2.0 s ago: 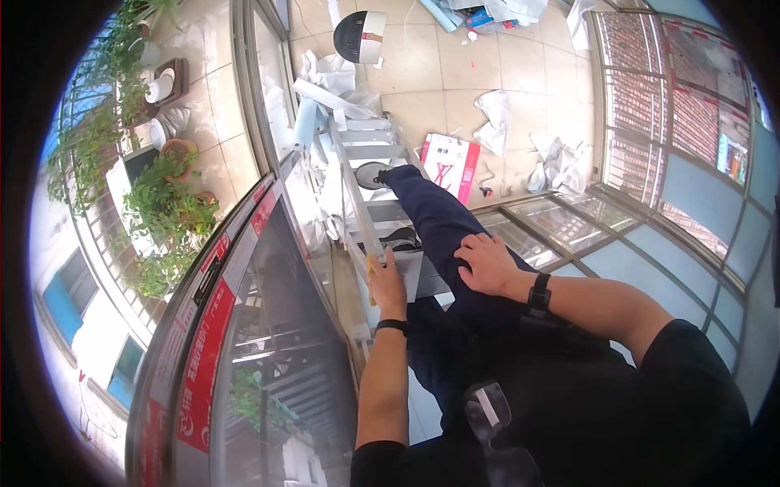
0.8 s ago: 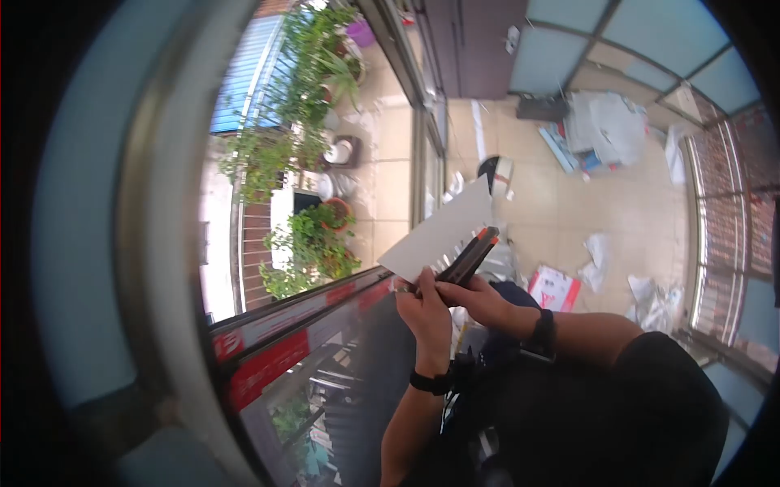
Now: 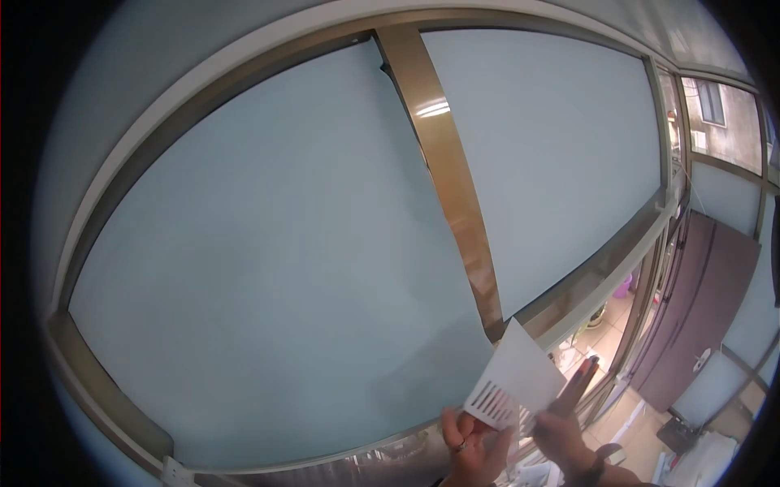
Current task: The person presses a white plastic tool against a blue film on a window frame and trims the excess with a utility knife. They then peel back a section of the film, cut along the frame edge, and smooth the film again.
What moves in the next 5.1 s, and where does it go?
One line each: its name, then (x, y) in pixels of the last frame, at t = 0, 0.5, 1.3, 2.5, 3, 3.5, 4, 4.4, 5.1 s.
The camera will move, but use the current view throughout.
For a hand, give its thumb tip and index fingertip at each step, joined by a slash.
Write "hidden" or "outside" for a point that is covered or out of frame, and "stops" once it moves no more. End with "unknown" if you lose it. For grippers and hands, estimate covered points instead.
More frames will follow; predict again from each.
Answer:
white slotted plastic scraper: (514, 381) (294, 263) (324, 146) (374, 256) (385, 280) (356, 349) (350, 362) (366, 355) (387, 342)
black and orange utility knife: (572, 393) (524, 376) (509, 343) (550, 364) (533, 365) (499, 363) (503, 345) (481, 377) (484, 376)
left hand: (504, 428)/(462, 402) (295, 301)/(268, 262) (331, 173)/(310, 131) (386, 278)/(365, 243) (389, 312)/(378, 274) (315, 368)/(333, 316) (309, 372)/(329, 332) (327, 370)/(347, 332) (353, 348)/(376, 310)
right hand: (536, 419)/(532, 400) (511, 395)/(495, 380) (531, 345)/(490, 335) (566, 365)/(534, 358) (520, 398)/(517, 362) (504, 390)/(493, 351) (508, 373)/(487, 355) (486, 405)/(473, 367) (490, 399)/(490, 364)

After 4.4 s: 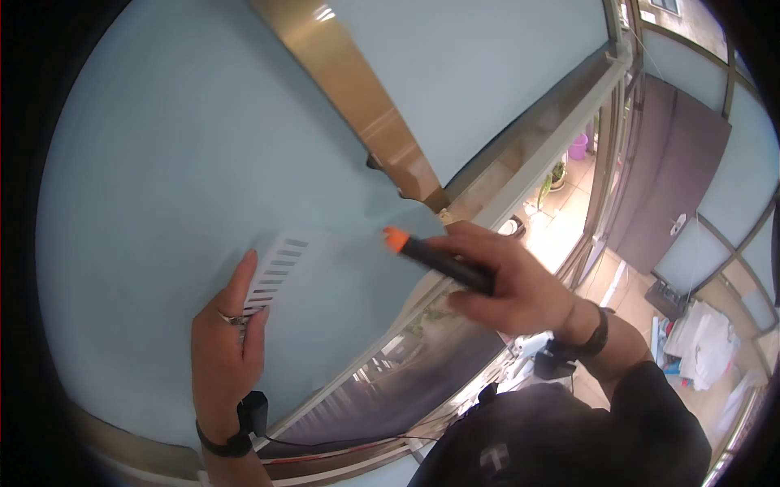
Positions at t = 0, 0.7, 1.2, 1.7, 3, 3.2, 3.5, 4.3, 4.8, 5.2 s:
white slotted plastic scraper: (288, 275) (309, 248) (323, 250) (317, 258) (462, 347) (498, 320) (511, 316) (516, 316) (510, 321) (505, 325)
black and orange utility knife: (439, 261) (445, 258) (438, 277) (430, 258) (529, 266) (572, 248) (568, 255) (562, 261) (552, 268) (545, 273)
light blue window film sheet: (207, 213) (207, 213) (207, 213) (207, 213) (207, 213) (207, 213) (213, 238) (203, 236) (204, 241) (207, 243)
left hand: (252, 311)/(251, 254) (270, 272)/(280, 212) (281, 276)/(295, 216) (286, 283)/(293, 225) (432, 348)/(430, 299) (429, 293)/(414, 250) (409, 224)/(390, 223) (427, 279)/(407, 220) (447, 289)/(422, 228) (443, 288)/(416, 229)
right hand: (458, 299)/(425, 249) (464, 287)/(451, 240) (460, 303)/(448, 258) (457, 285)/(445, 248) (504, 318)/(503, 279) (550, 296)/(545, 262) (552, 288)/(546, 270) (550, 295)/(545, 276) (541, 300)/(537, 284) (535, 302)/(530, 287)

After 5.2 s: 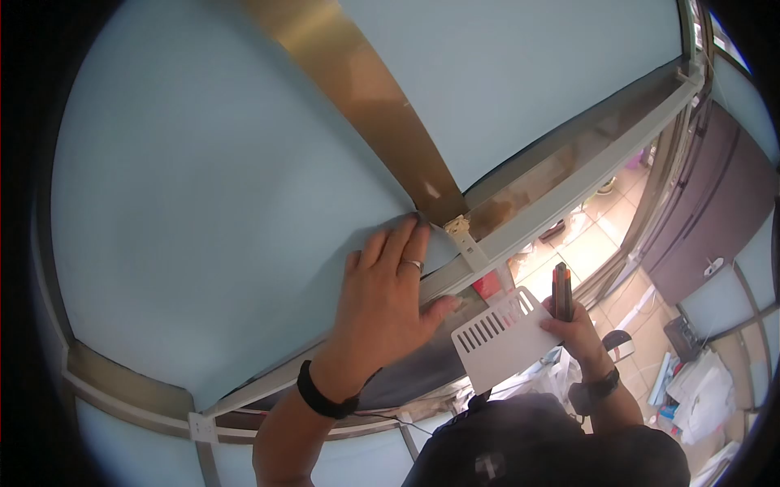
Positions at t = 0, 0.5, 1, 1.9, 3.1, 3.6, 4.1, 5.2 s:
white slotted plastic scraper: (506, 341) (505, 342) (499, 344) (504, 343) (506, 348) (517, 350) (508, 354) (519, 380)
black and orange utility knife: (562, 297) (560, 301) (555, 304) (554, 304) (557, 315) (570, 324) (561, 334) (578, 361)
light blue window film sheet: (219, 207) (215, 208) (212, 218) (214, 221) (211, 250) (219, 256) (215, 253) (198, 233)
left hand: (439, 299)/(421, 232) (442, 290)/(424, 224) (430, 301)/(422, 235) (402, 247)/(396, 207) (363, 256)/(376, 212) (346, 284)/(371, 245) (378, 276)/(395, 241) (388, 276)/(394, 256)
right hand: (543, 326)/(542, 308) (542, 328)/(542, 312) (537, 327)/(534, 316) (538, 329)/(536, 317) (541, 334)/(538, 323) (552, 342)/(553, 329) (544, 349)/(545, 333) (557, 378)/(557, 366)

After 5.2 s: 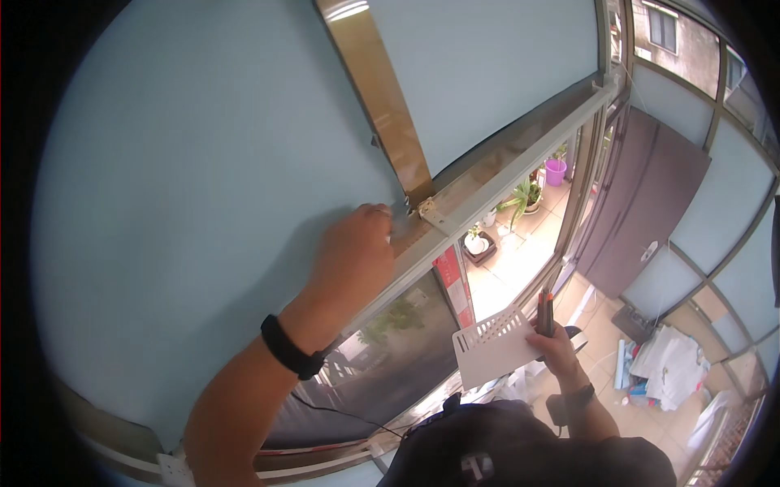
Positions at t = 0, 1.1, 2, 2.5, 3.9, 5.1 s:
white slotted plastic scraper: (496, 348) (498, 326) (497, 333) (497, 333) (487, 341) (414, 343)
black and orange utility knife: (545, 318) (539, 296) (539, 305) (538, 306) (530, 314) (485, 287)
light blue window film sheet: (207, 195) (224, 159) (220, 161) (227, 167) (204, 213) (193, 212)
left hand: (383, 239)/(386, 223) (411, 193)/(416, 188) (399, 207)/(407, 206) (399, 257)/(407, 209) (405, 261)/(392, 210) (420, 391)/(386, 339)
right hand: (530, 336)/(527, 328) (528, 311)/(525, 304) (527, 319)/(525, 314) (526, 323)/(525, 313) (517, 326)/(515, 321) (455, 333)/(451, 299)

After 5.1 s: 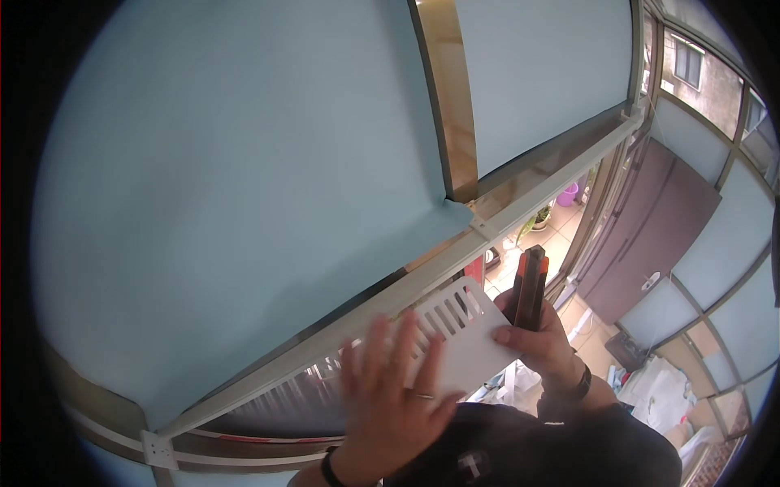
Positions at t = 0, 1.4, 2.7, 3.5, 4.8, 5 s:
white slotted plastic scraper: (453, 343) (378, 197) (371, 204) (368, 200) (386, 193) (388, 194)
black and orange utility knife: (529, 293) (516, 270) (514, 192) (522, 190) (513, 196) (524, 205)
left hand: (455, 391)/(435, 337) (364, 205)/(372, 186) (351, 205)/(357, 177) (345, 216)/(356, 178) (354, 212)/(367, 175) (350, 216)/(368, 177)
right hand: (496, 335)/(494, 302) (528, 272)/(498, 256) (510, 209)/(510, 179) (520, 227)/(526, 171) (520, 210)/(511, 193) (529, 211)/(517, 209)

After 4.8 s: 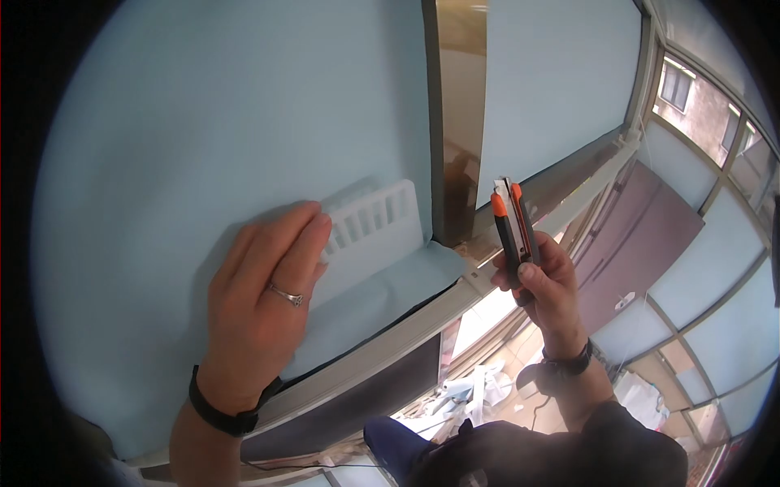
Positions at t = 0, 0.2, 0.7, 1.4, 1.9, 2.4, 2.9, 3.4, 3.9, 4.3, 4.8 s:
white slotted plastic scraper: (356, 243) (358, 246) (362, 237) (366, 238) (361, 243) (362, 244) (358, 244) (369, 235) (369, 234) (359, 238) (360, 242)
black and orange utility knife: (516, 241) (529, 254) (533, 304) (556, 289) (570, 280) (572, 278) (571, 277) (607, 254) (621, 251) (613, 237) (620, 255)
left hand: (311, 263)/(329, 220) (305, 270)/(329, 224) (310, 273)/(328, 218) (310, 272)/(329, 217) (303, 271)/(314, 215) (300, 270)/(312, 214) (298, 271)/(310, 217) (308, 268)/(326, 212) (311, 267)/(331, 212) (309, 272)/(329, 220) (308, 276)/(323, 222)
right hand: (525, 262)/(512, 235) (536, 265)/(518, 255) (529, 339)/(529, 281) (574, 304)/(533, 293) (579, 279)/(560, 272) (580, 275)/(560, 279) (572, 285)/(557, 272) (629, 276)/(614, 240) (647, 305)/(624, 233) (647, 289)/(627, 239) (659, 285)/(634, 242)

